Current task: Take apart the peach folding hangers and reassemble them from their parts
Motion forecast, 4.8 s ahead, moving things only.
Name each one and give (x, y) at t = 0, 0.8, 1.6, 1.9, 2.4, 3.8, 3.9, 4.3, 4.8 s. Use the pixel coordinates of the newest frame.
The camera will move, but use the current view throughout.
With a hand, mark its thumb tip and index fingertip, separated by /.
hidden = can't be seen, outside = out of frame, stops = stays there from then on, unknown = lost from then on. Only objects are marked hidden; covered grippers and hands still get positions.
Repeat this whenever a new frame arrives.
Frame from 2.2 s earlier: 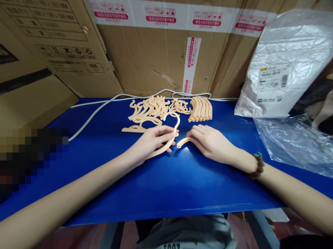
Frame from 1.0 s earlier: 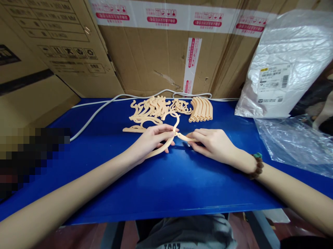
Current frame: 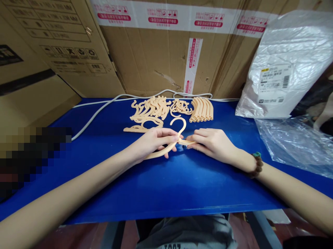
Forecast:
peach hanger arm with hook: (170, 147) (169, 146) (170, 146) (170, 146) (171, 145) (172, 143) (172, 143) (174, 147) (186, 153)
peach curved hanger arm: (193, 143) (192, 145) (192, 147) (192, 147) (192, 147) (191, 125) (191, 126) (189, 128) (194, 125)
left hand: (183, 138)/(183, 140) (182, 138)/(181, 138) (181, 136)/(182, 135) (181, 135)/(183, 136) (180, 138)/(179, 144) (183, 146)/(171, 146) (183, 147)/(172, 146) (182, 151)/(173, 147) (186, 157)/(182, 149)
right hand: (189, 146)/(188, 142) (189, 147)/(184, 142) (187, 147)/(187, 146) (186, 147)/(188, 147) (188, 147)/(191, 149) (191, 142)/(187, 132) (191, 142)/(186, 133) (189, 143)/(184, 137) (194, 136)/(195, 138)

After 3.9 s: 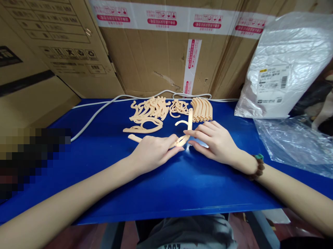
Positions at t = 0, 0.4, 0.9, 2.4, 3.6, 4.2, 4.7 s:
peach hanger arm with hook: (172, 144) (173, 147) (185, 153) (193, 146) (193, 143) (197, 144) (195, 148)
peach curved hanger arm: (190, 126) (188, 128) (193, 125) (194, 131) (195, 129) (205, 121) (200, 128)
left hand: (182, 148)/(171, 146) (182, 151)/(173, 147) (185, 158)/(182, 150) (179, 147)/(181, 144) (174, 137)/(178, 132) (144, 105)/(144, 106) (164, 100)/(158, 100)
right hand: (190, 143)/(185, 133) (188, 144)/(184, 138) (193, 136)/(194, 138) (200, 134)/(201, 136) (187, 147)/(191, 145) (189, 148)/(190, 144) (189, 153)/(187, 148)

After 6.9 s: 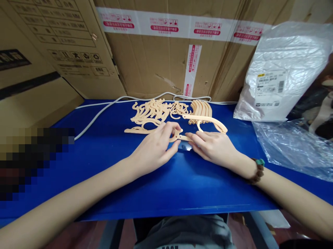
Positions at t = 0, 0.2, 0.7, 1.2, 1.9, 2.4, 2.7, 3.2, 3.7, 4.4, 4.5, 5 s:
peach hanger arm with hook: (200, 139) (200, 138) (199, 140) (197, 141) (195, 143) stops
peach curved hanger arm: (206, 118) (207, 118) (207, 117) (205, 118) (200, 122) (198, 125) (196, 127) (195, 126) (197, 124) stops
peach hanger end piece: (172, 138) (175, 137) (170, 137) (170, 139) (169, 143) (169, 144) stops
left hand: (178, 139)/(181, 131) (181, 141)/(185, 128) (175, 139)/(177, 135) (174, 140)/(175, 141) (180, 147)/(169, 144) (179, 148)/(167, 145) (180, 148)/(164, 146) (181, 149)/(165, 146) (181, 148)/(166, 146) (180, 151)/(168, 146) (180, 151)/(168, 147) (178, 147)/(168, 147)
right hand: (191, 142)/(188, 135) (194, 141)/(188, 133) (191, 142)/(187, 134) (190, 144)/(185, 136) (188, 149)/(182, 140) (187, 150)/(182, 142) (188, 150)/(181, 143) (189, 150)/(180, 142) (189, 150)/(181, 142) (191, 147)/(182, 141) stops

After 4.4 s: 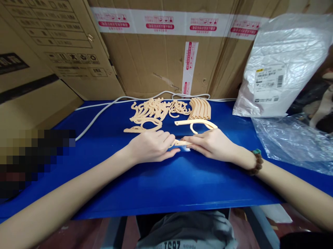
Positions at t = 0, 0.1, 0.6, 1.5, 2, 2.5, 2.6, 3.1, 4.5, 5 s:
peach hanger arm with hook: (193, 142) (192, 143) (192, 143) (188, 136) (190, 139) (190, 149) (191, 146) (192, 143) (191, 144) (191, 147)
peach curved hanger arm: (197, 122) (197, 122) (196, 120) (193, 117) (192, 120) (197, 118) (198, 117) (200, 116) (202, 115) (194, 124)
peach hanger end piece: (169, 144) (169, 144) (169, 145) (163, 139) (163, 140) (161, 126) (166, 123) (179, 124) (186, 138) (179, 140)
left hand: (179, 148)/(167, 144) (179, 149)/(167, 145) (177, 145)/(167, 145) (174, 137)/(165, 139) (173, 139)/(165, 141) (167, 146)/(171, 147) (168, 143)/(173, 145) (170, 136)/(175, 137) (175, 144)/(177, 144) (172, 143)/(178, 142)
right hand: (189, 145)/(181, 138) (190, 145)/(182, 139) (188, 146)/(183, 140) (190, 142)/(190, 135) (197, 128)/(193, 126) (199, 125)/(193, 123) (200, 124)/(194, 123) (202, 123)/(197, 122) (204, 122)/(202, 123) (198, 131)/(195, 132)

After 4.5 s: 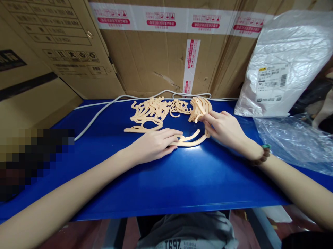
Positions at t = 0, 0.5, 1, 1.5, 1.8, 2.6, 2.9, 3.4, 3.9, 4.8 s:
peach hanger arm with hook: (193, 144) (193, 147) (183, 160) (171, 153) (168, 150) (168, 141) (169, 140) (169, 141) (169, 141) (172, 140)
peach curved hanger arm: (204, 115) (196, 124) (192, 143) (188, 149) (185, 152) (179, 149) (179, 149) (179, 149) (179, 150) (183, 149)
peach hanger end piece: (187, 138) (181, 140) (181, 144) (177, 136) (181, 139) (182, 138) (183, 137) (182, 137) (183, 138) (185, 137)
right hand: (205, 122)/(204, 123) (200, 132)/(197, 132) (199, 151)/(195, 152) (191, 152)/(188, 150) (188, 155)/(185, 151) (186, 126)/(187, 125) (174, 106)/(174, 101) (167, 107)/(164, 97) (170, 100)/(169, 86) (205, 134)/(213, 140)

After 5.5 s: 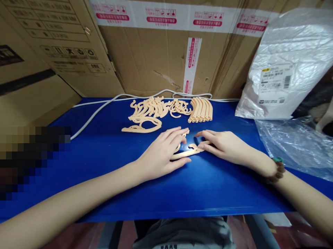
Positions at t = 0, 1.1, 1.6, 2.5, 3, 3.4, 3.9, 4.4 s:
peach curved hanger arm: (182, 155) (179, 150) stops
peach hanger end piece: (199, 147) (205, 138) (202, 142) (202, 142) (201, 145) stops
left hand: (190, 159)/(188, 145) (184, 152)/(181, 151) (184, 152)/(182, 151) (185, 152)/(188, 147) (185, 152)/(188, 149) (184, 152)/(186, 152) (184, 153)/(187, 150) (184, 153)/(189, 150)
right hand: (199, 145)/(195, 139) (204, 139)/(203, 144) (200, 143)/(201, 149) (193, 146)/(196, 150) (195, 149)/(197, 147) (196, 149)/(197, 144) stops

